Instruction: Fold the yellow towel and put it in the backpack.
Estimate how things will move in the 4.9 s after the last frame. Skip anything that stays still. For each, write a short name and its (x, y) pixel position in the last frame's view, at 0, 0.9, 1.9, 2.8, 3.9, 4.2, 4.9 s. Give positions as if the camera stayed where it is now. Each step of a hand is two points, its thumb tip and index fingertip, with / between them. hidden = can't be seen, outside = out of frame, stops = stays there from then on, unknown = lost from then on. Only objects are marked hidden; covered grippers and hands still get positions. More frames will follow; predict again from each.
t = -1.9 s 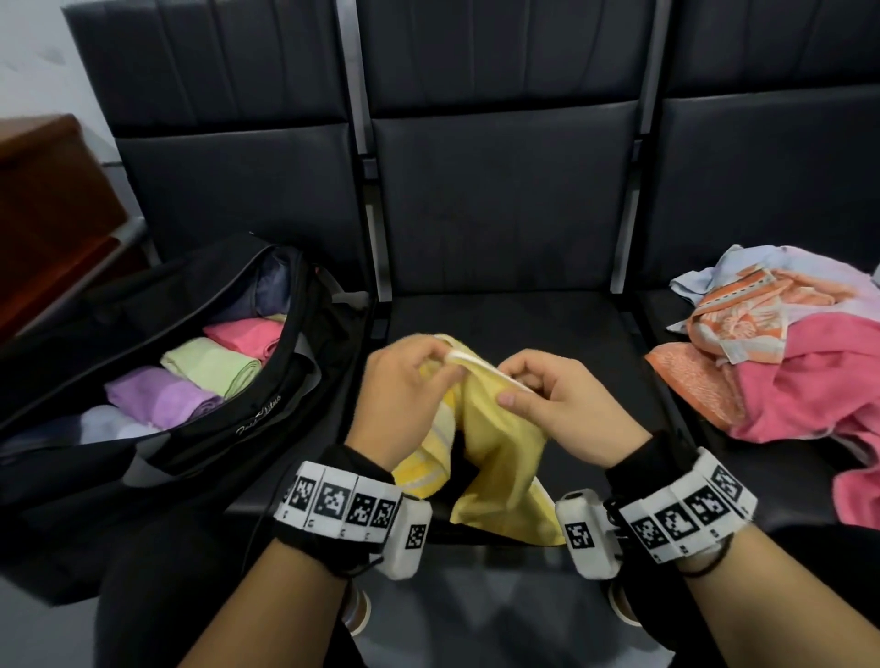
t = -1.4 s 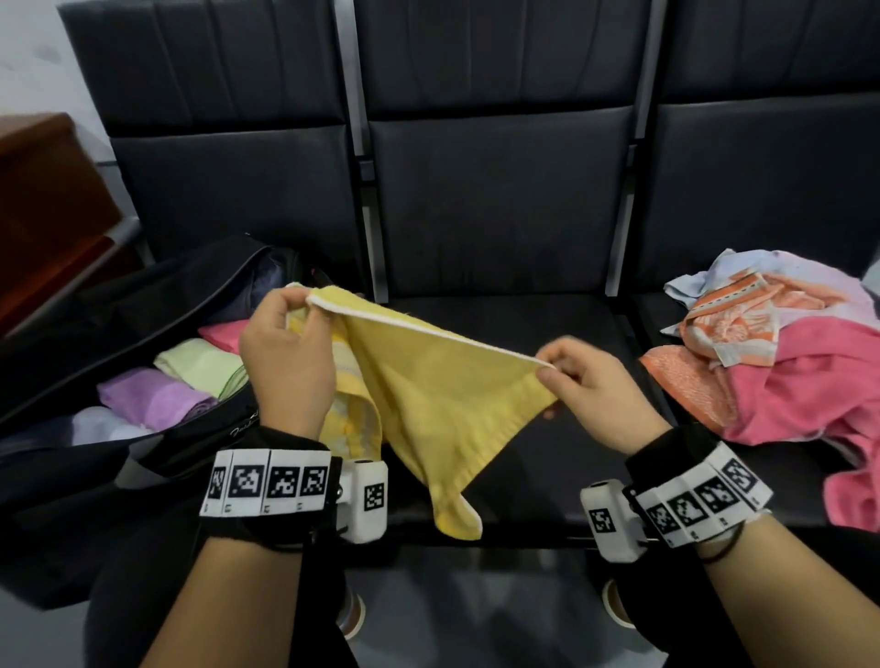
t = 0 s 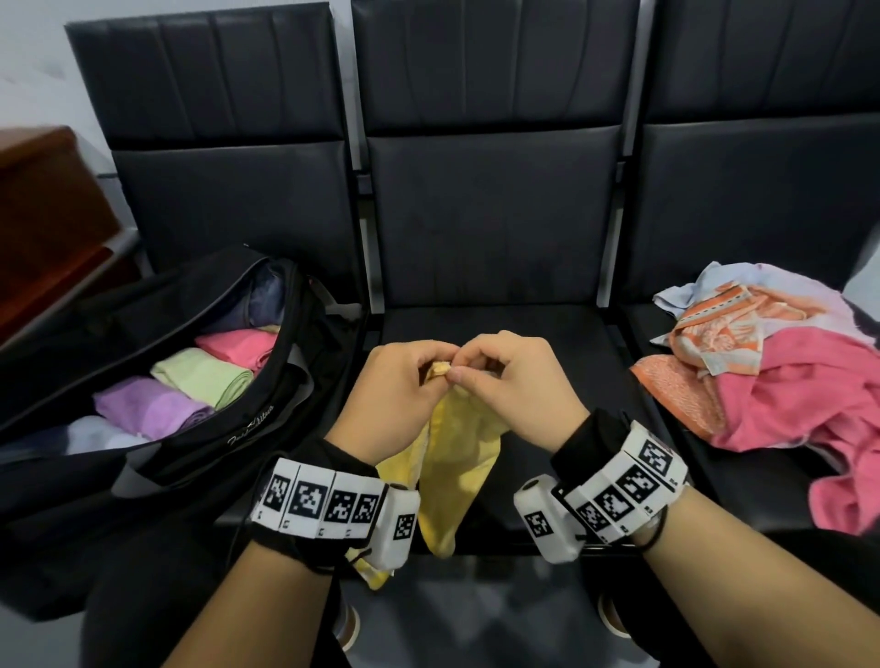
yellow towel: (445, 461) (403, 386) (451, 364) (481, 283) (491, 450) (491, 458) (480, 463)
left hand: (454, 376)/(474, 357) (266, 302)/(282, 278) (268, 295)/(286, 277) (302, 270)/(318, 257) (390, 381)/(401, 377) (394, 426)/(397, 411) (413, 439)/(419, 430)
right hand: (448, 374)/(452, 373) (547, 390)/(555, 386) (623, 263)/(615, 262) (674, 254)/(671, 256) (604, 395)/(605, 403) (597, 428)/(611, 425) (549, 413)/(544, 407)

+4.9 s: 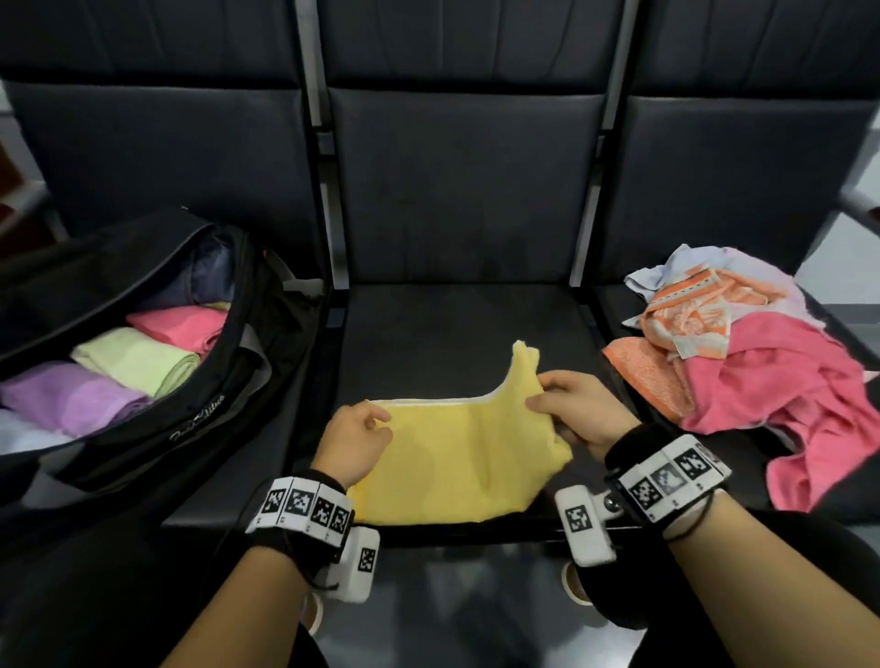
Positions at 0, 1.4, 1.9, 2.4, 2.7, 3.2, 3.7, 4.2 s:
yellow towel: (457, 455) (411, 444) (411, 440) (431, 453) (434, 456) (431, 461) (396, 460) (169, 386)
left hand: (385, 429)/(390, 420) (407, 498)/(415, 474) (388, 477)/(402, 460) (390, 448)/(383, 455) (389, 439)/(380, 449) (392, 447)/(370, 446) (425, 464)/(423, 402) (238, 366)/(236, 337)
right hand: (530, 402)/(524, 395) (459, 514)/(427, 492) (473, 494)/(445, 467) (476, 438)/(478, 429) (474, 434)/(480, 420) (470, 443)/(480, 439) (413, 421)/(400, 400) (242, 381)/(252, 345)

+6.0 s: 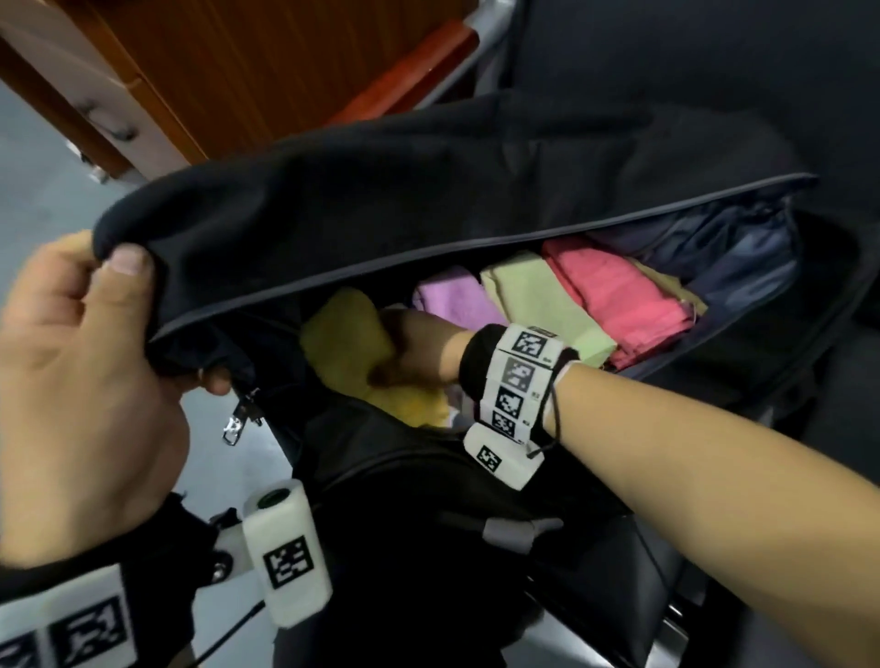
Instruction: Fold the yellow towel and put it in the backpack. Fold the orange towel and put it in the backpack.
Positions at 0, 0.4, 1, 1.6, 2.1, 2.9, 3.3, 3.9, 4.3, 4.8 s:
yellow towel: (355, 355) (344, 360) (330, 366) (528, 625) hidden hidden hidden hidden hidden hidden
black backpack: (467, 317) (470, 317) (474, 318) (403, 230) stops

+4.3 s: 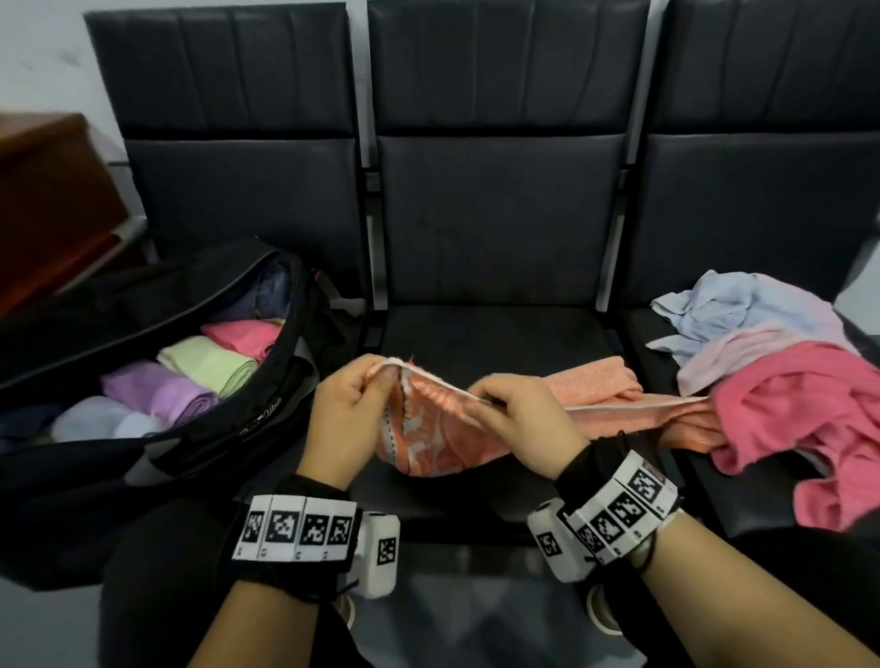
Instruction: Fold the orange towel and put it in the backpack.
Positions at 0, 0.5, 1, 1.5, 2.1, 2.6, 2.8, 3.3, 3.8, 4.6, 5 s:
orange patterned towel: (467, 430) (439, 407) (466, 412) (584, 431) (472, 409) (459, 397) (489, 410) (478, 435) (466, 467) (447, 468) (405, 421)
left hand: (390, 368)/(408, 372) (300, 365)/(316, 374) (384, 402)/(419, 399) (488, 428)/(485, 437) (351, 340)/(357, 347) (316, 305)/(322, 312) (422, 302)/(425, 307) (427, 354)/(431, 337) (462, 379)/(468, 359) (435, 377)/(448, 361) (340, 331)/(353, 314)
right hand: (465, 409)/(469, 415) (520, 399)/(525, 407) (499, 398)/(500, 416) (482, 426)/(477, 426) (577, 407)/(572, 402) (576, 368)/(574, 353) (576, 329)/(561, 312) (546, 355)/(531, 355) (464, 384)/(463, 386) (454, 411)/(462, 414) (509, 462)/(522, 449)

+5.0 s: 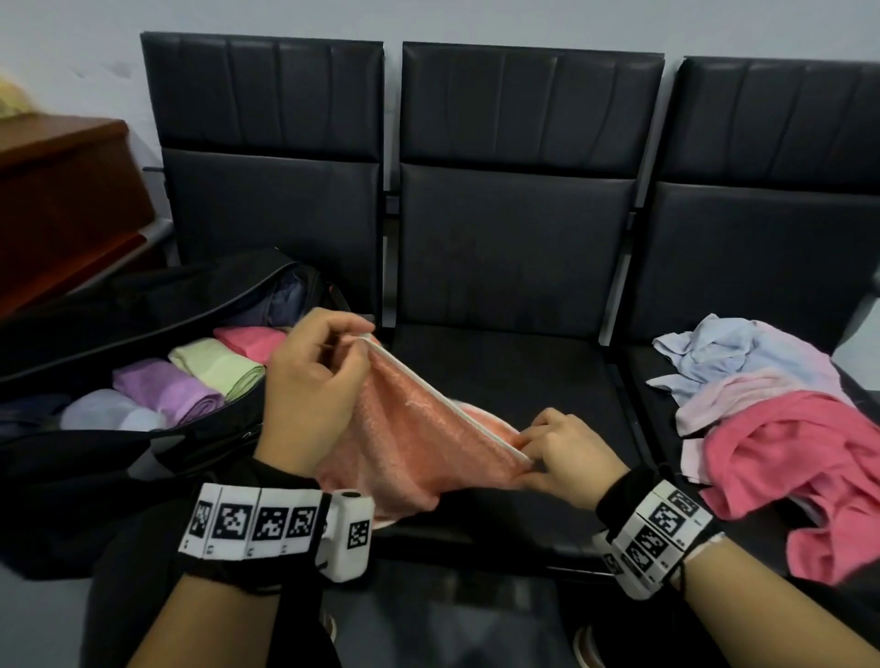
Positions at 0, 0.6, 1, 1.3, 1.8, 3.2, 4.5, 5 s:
orange patterned towel: (406, 438) (430, 374) (458, 363) (460, 396) (488, 318) (476, 473) (448, 479) (440, 473)
left hand: (358, 343)/(373, 328) (272, 285)/(282, 266) (255, 261)/(265, 243) (315, 280)/(322, 263) (327, 279)/(335, 270) (387, 425)/(388, 409) (428, 470)/(427, 460) (395, 475)/(401, 444)
right hand: (507, 485)/(520, 474) (601, 313)/(593, 306) (643, 292)/(658, 261) (626, 294)/(627, 294) (653, 307)/(660, 309) (578, 451)/(591, 446) (460, 455)/(459, 445) (469, 511)/(453, 501)

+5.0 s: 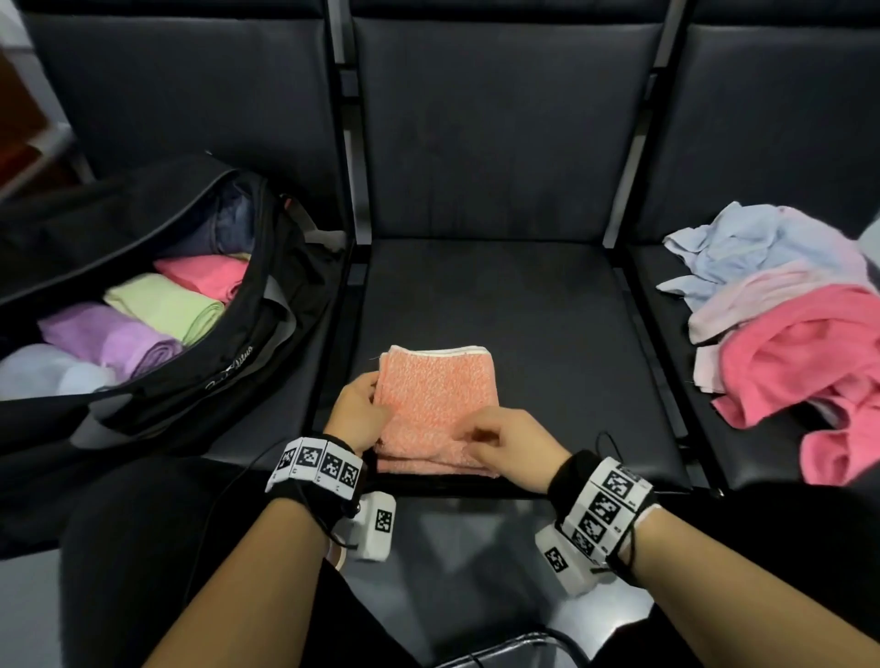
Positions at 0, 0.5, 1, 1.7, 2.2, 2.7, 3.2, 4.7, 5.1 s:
orange patterned towel: (436, 408) (435, 400) (437, 397) (457, 409) (462, 421) (461, 426) (423, 395) (200, 261) (206, 233)
black backpack: (149, 331) (149, 331) (149, 331) (149, 331) (149, 331) (149, 331) (149, 331) (88, 352) (83, 326)
left hand: (387, 413)/(390, 379) (440, 451)/(438, 432) (416, 443)/(425, 416) (411, 419)/(401, 420) (414, 401)/(405, 417) (411, 416)/(400, 415) (435, 414)/(435, 350) (183, 258)/(196, 267) (212, 239)/(218, 240)
right hand: (471, 447)/(452, 437) (483, 480)/(452, 460) (493, 439)/(465, 420) (499, 402)/(507, 404) (498, 402)/(506, 383) (492, 411)/(505, 408) (432, 379)/(414, 352) (246, 149)/(243, 146) (219, 116)/(198, 103)

